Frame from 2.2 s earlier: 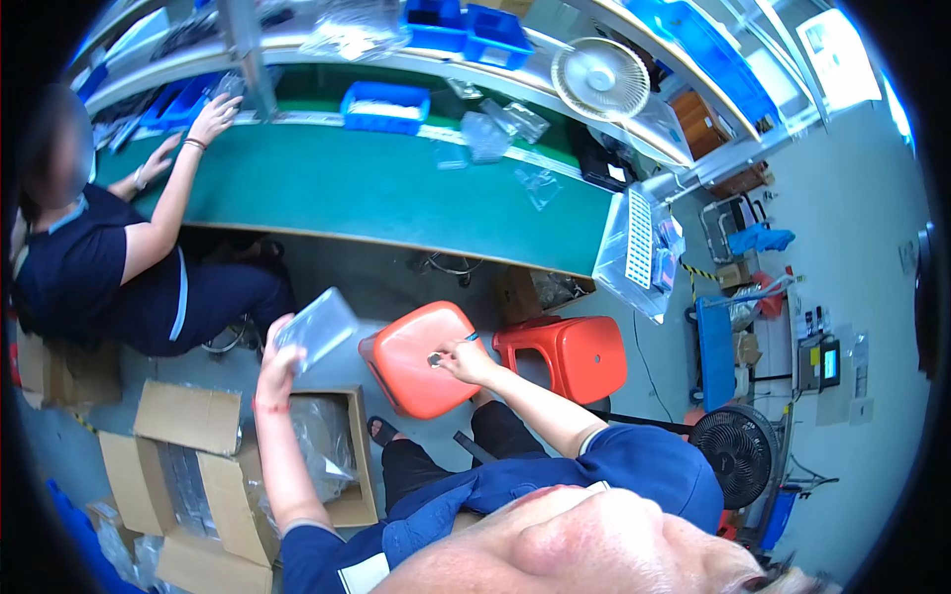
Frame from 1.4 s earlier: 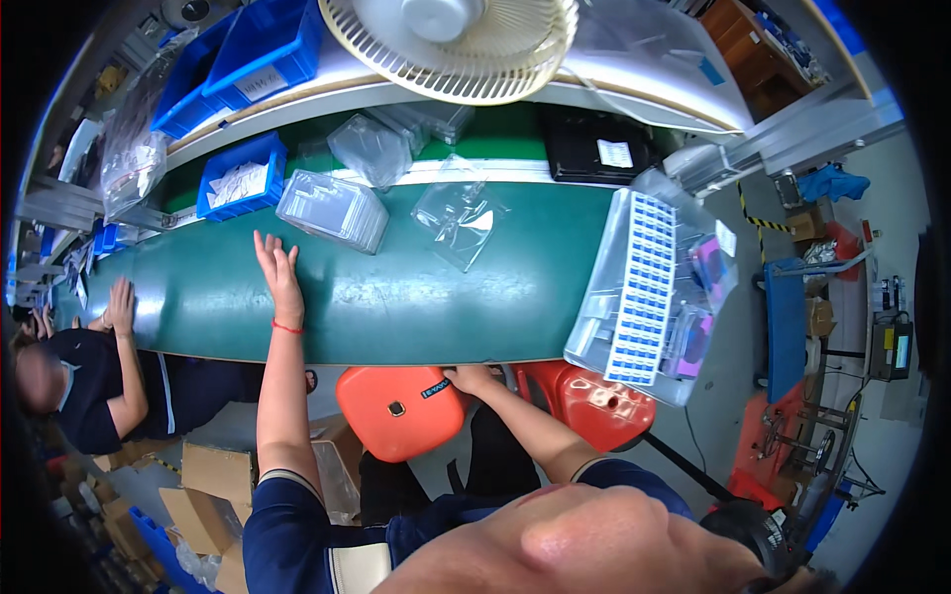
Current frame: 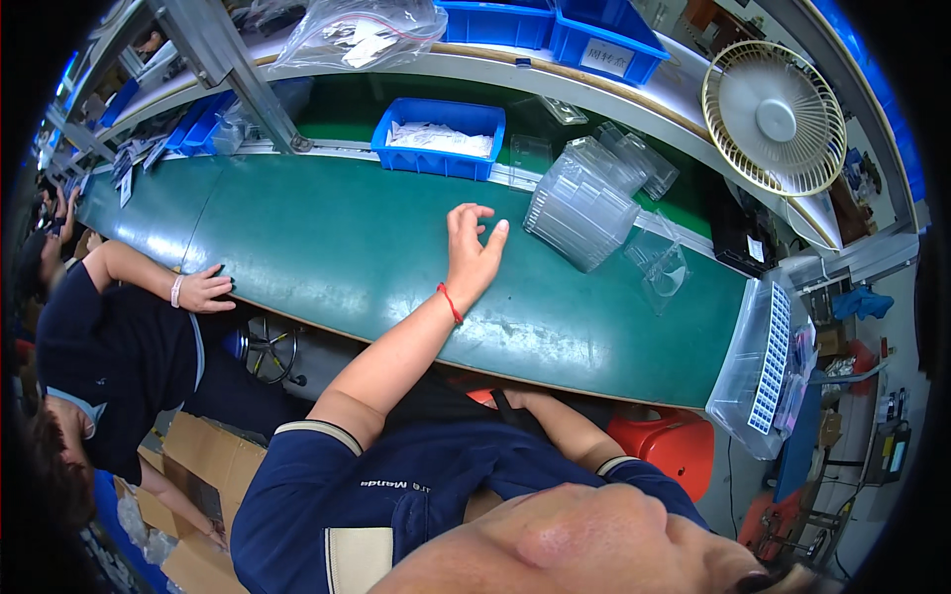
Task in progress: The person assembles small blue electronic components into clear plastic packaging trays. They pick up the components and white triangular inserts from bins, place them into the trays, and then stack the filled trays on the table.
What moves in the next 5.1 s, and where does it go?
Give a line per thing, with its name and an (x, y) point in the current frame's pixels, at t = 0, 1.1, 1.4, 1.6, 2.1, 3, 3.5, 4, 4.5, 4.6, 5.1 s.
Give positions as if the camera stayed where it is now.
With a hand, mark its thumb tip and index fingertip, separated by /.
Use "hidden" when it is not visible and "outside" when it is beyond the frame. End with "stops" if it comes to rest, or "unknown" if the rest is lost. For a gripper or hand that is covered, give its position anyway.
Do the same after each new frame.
red plastic stool with black label: (484, 401) (504, 396) stops
bag of purple cards: (792, 401) (784, 400) (798, 390) (804, 348) (801, 349) (788, 349) (786, 347) (782, 354) (782, 337) (765, 328) (709, 304)
sheet of blue and white stickers: (773, 358) (773, 358) (773, 358) (773, 358) (773, 358) (773, 358) (774, 369) (783, 362) (793, 349) (768, 346) (671, 330)
left hand: (502, 224)/(491, 215) (489, 233)/(484, 219) (488, 234)/(484, 219) (484, 233)/(480, 218) (491, 232)/(487, 223) (509, 242)/(504, 234) (509, 245)/(504, 239) (492, 239)/(490, 237) (608, 299)/(613, 282) (637, 315)/(649, 279) (624, 306)/(641, 276)
right hand: (484, 379)/(491, 367) (783, 390)/(795, 399) (791, 383)/(800, 382) (803, 343)/(811, 342) (796, 348)/(804, 341) (782, 340)/(789, 334) (780, 334)/(783, 334) (778, 341)/(784, 337) (787, 330)/(792, 300) (770, 320)/(773, 287) (712, 289)/(711, 258)

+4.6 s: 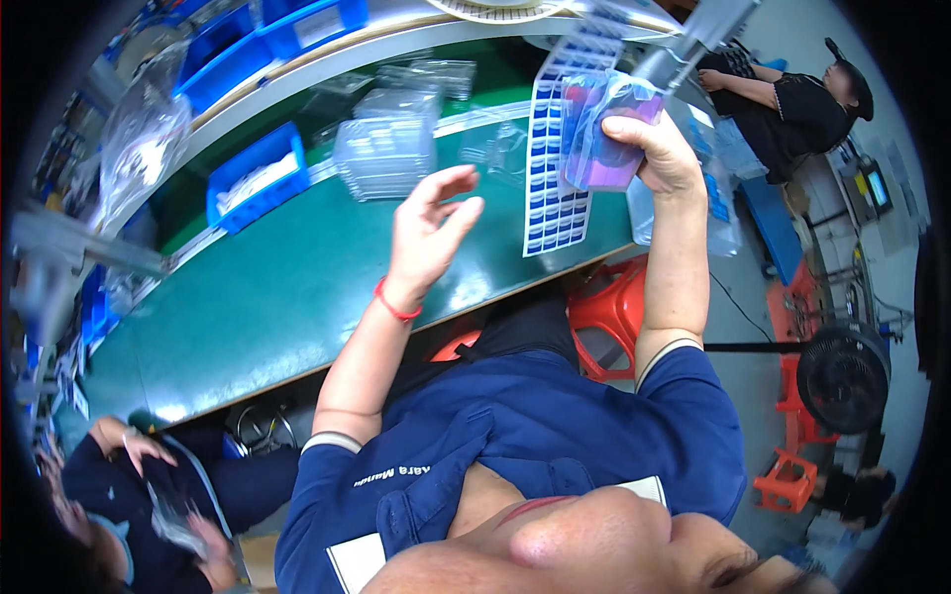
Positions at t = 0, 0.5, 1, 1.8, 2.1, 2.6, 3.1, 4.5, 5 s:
stack of small clear plastic trays: (385, 157) (385, 157) (385, 157) (385, 157) (385, 157) (385, 157) (385, 157) (376, 144) (352, 122)
bag of purple cards: (609, 134) (524, 152) (372, 258) (188, 329) (185, 333) (184, 338) (194, 334) (145, 349) (213, 300)
sheet of blue and white stickers: (559, 141) (465, 198) (379, 246) (204, 350) (203, 356) (201, 356) (200, 338) (149, 356) (222, 305)
stack of large clear battery trays: (691, 186) (691, 186) (691, 186) (662, 187) (655, 191) (653, 192) (655, 196) (670, 162) (670, 162)
left hand: (479, 205)/(471, 169) (457, 207)/(460, 172) (373, 252)/(370, 229) (202, 303)/(204, 309) (216, 309)/(207, 318) (215, 321)/(202, 335) (207, 328)/(192, 347) (226, 346)/(190, 313) (275, 317)/(238, 293)
right hand: (607, 123)/(595, 93) (517, 136)/(506, 111) (348, 235)/(362, 172) (726, 232)/(731, 228) (728, 239)/(724, 230) (730, 242)/(721, 228) (736, 240)/(725, 223) (390, 157)/(395, 115) (352, 115)/(370, 90)

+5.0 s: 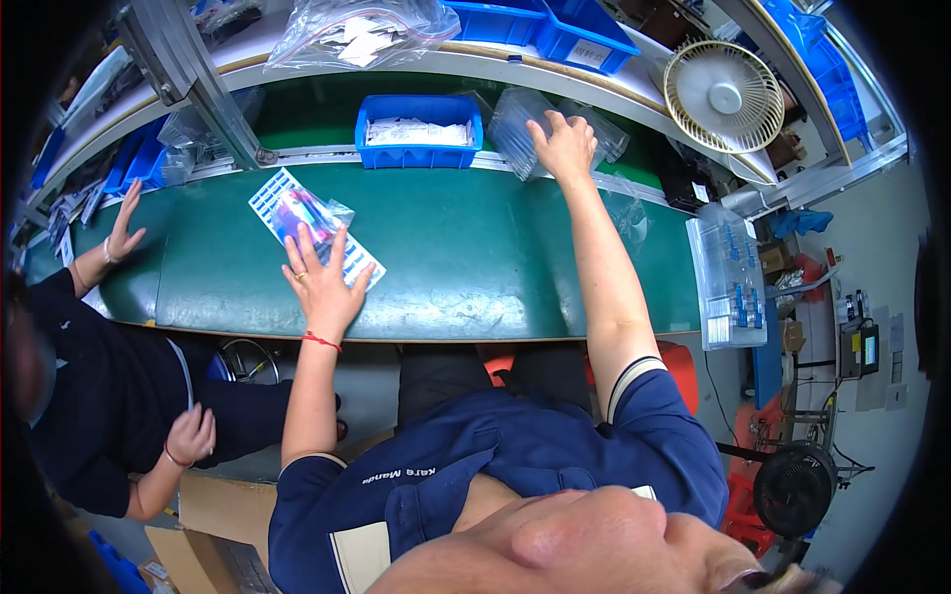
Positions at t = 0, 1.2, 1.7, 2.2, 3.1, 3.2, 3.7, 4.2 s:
bag of purple cards: (308, 220) (271, 212) stops
sheet of blue and white stickers: (315, 230) (280, 223) stops
small clear plastic tray: hidden (627, 238) (556, 257) (559, 277) (543, 268) stops
small clear plastic tray: hidden (605, 199) (605, 199) (582, 201) (613, 196) (624, 189) (594, 238) (639, 249)
small clear plastic tray: hidden hidden hidden hidden hidden hidden (588, 239) (631, 249)
small clear plastic tray: hidden (531, 237) (514, 204) stops
left hand: (368, 269)/(343, 227) (526, 255)/(526, 226) (547, 241)/(549, 218) (567, 255)/(565, 217) (553, 241)/(552, 209) (565, 232)/(566, 201) (566, 234)/(565, 234) (566, 240)/(566, 244)
right hand: (529, 127)/(550, 113) (635, 258)/(648, 251) (577, 273)/(579, 262) (594, 222)/(588, 200) (616, 219)/(622, 222) (632, 210)/(632, 214) (603, 230)/(593, 224) (612, 252)/(636, 229)

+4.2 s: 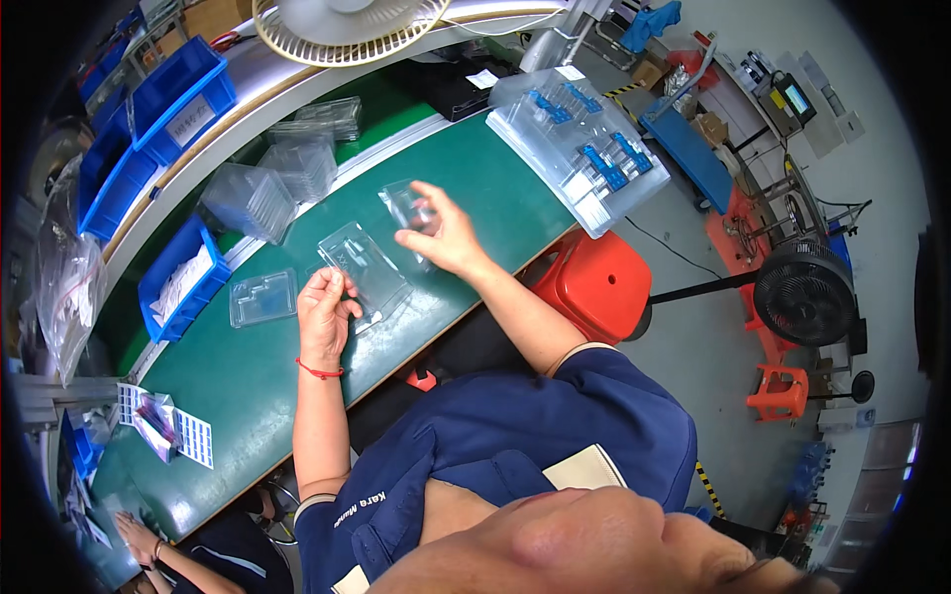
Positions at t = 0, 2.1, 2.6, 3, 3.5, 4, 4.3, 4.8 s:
small clear plastic tray: (364, 272) (364, 272) (353, 302) (359, 300) (343, 313) (298, 358) stops
small clear plastic tray: (412, 220) (386, 261) (386, 261) (386, 261) (361, 296) (330, 323) stops
small clear plastic tray: (412, 220) (451, 217) stops
blue and black battery: hidden (605, 154) (348, 306) (345, 307) (333, 314) (297, 356) stops
blue and black battery: hidden (598, 161) (302, 360) (341, 284) (306, 335) (278, 367) stops
left hand: (337, 274)/(342, 275) (370, 334)/(355, 320) (375, 333)/(337, 299) (394, 335)/(369, 298) (388, 337)/(367, 307) (202, 295)/(190, 278) (181, 320)/(179, 308) (202, 275)/(191, 267)
right hand: (398, 237)/(415, 187) (596, 141)/(617, 139) (351, 282)/(349, 261) (397, 213)/(391, 204) (367, 269)/(362, 240) (342, 281)/(339, 253) (341, 281)/(340, 254) (352, 377)/(320, 343)

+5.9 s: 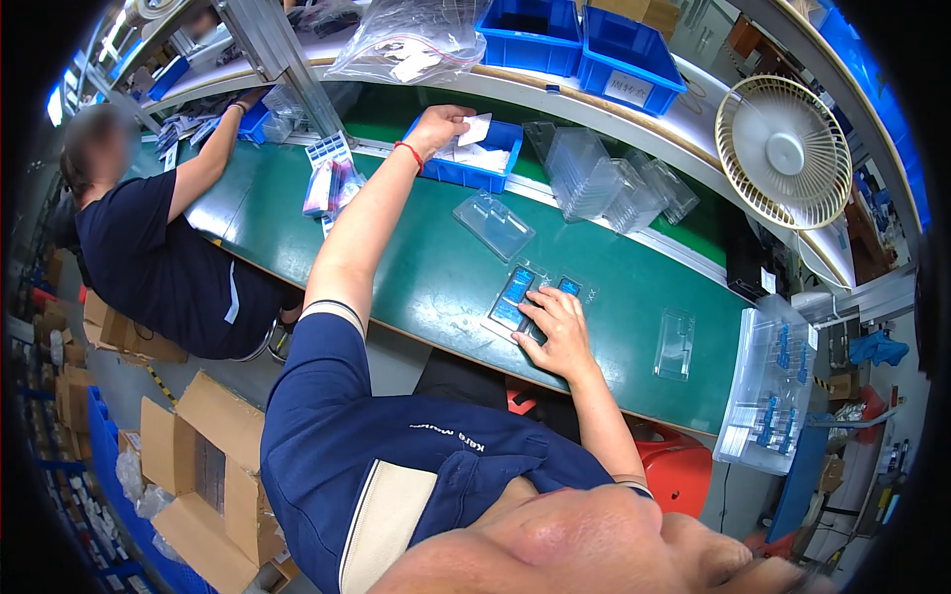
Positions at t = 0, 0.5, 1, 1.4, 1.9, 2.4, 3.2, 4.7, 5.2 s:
red plastic stool: (673, 472) (673, 472) (673, 472) (673, 472) (673, 472) (673, 472) (673, 472) (648, 480) (639, 487)
small clear plastic tray: (516, 300) (516, 300) (516, 300) (516, 300) (512, 296) (475, 297) (357, 222) stops
small clear plastic tray: (562, 309) (562, 309) (562, 309) (562, 309) (557, 312) (525, 304) (399, 214) stops
small clear plastic tray: (493, 226) (493, 226) (493, 226) (493, 226) (493, 226) (553, 242) (603, 305) stops
blue and black battery: (514, 297) (514, 297) (514, 297) (514, 297) (515, 289) (482, 285) (357, 220) stops
blue and black battery: (565, 297) (565, 297) (565, 297) (565, 297) (556, 312) (527, 293) (398, 211) stops
white triangular insert: (475, 129) (535, 234) (507, 306) (507, 306) (501, 307) (465, 304) (352, 228) stops
white triangular insert: (475, 129) (535, 234) (513, 270) (570, 303) hidden hidden hidden (392, 218) (392, 218)
left hand: (470, 125)/(474, 113) (526, 226)/(537, 216) (508, 259)/(510, 249) (488, 168)/(485, 163) (583, 340)/(579, 295) (546, 337)/(553, 295) (436, 218)/(425, 188) (565, 306)/(573, 292) (577, 314)/(583, 295)
right hand: (519, 337)/(525, 307) (550, 239)/(561, 223) (524, 280)/(534, 265) (582, 302)/(585, 291) (544, 250)/(555, 234) (562, 268)/(581, 228) (700, 332)/(730, 332) (602, 501)/(596, 491) (597, 513)/(594, 499)

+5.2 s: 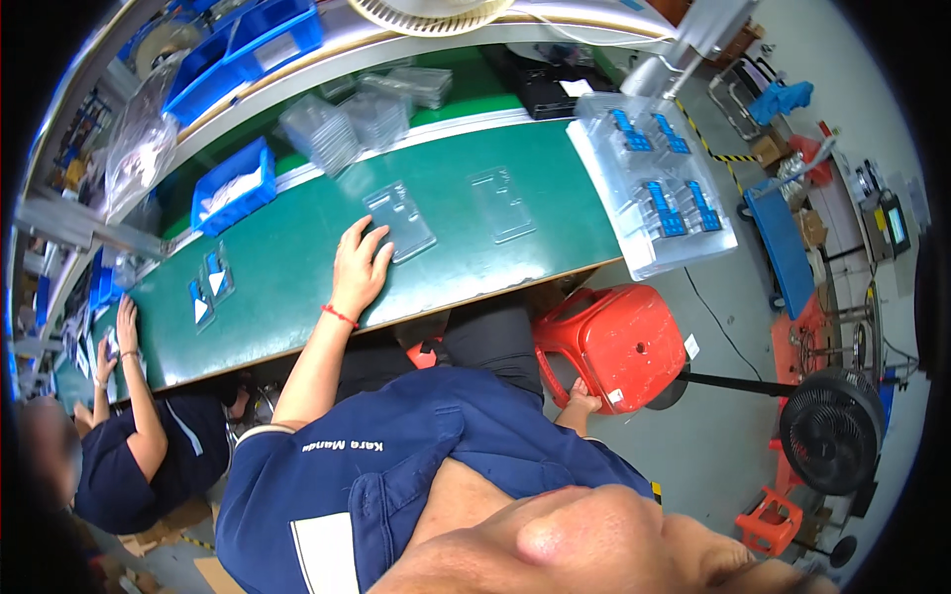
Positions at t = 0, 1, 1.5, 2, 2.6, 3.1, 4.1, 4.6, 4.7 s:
red plastic stool: (618, 349) (593, 331) stops
small clear plastic tray: (398, 221) (382, 237) (399, 225) (372, 242) (368, 244) (378, 235) (430, 226) stops
small clear plastic tray: hidden (346, 240) (327, 247) stops
small clear plastic tray: hidden (389, 237) (406, 226) (381, 242) (376, 245) (383, 243) (390, 252) stops
left hand: (389, 247)/(384, 228) (367, 229)/(371, 232) (348, 243)/(342, 235) (366, 238)/(369, 230) (366, 240)/(368, 228) (370, 259)/(375, 255) (327, 263)/(321, 257) (318, 246)/(306, 236) (317, 247)/(305, 237)
right hand: (599, 396)/(589, 385) (378, 241)/(389, 215) (393, 226)/(398, 198) (374, 243)/(368, 221) (373, 243)/(362, 228) (372, 273)/(367, 219) (460, 220)/(505, 192) (690, 185)/(708, 198) (686, 183)/(707, 198)

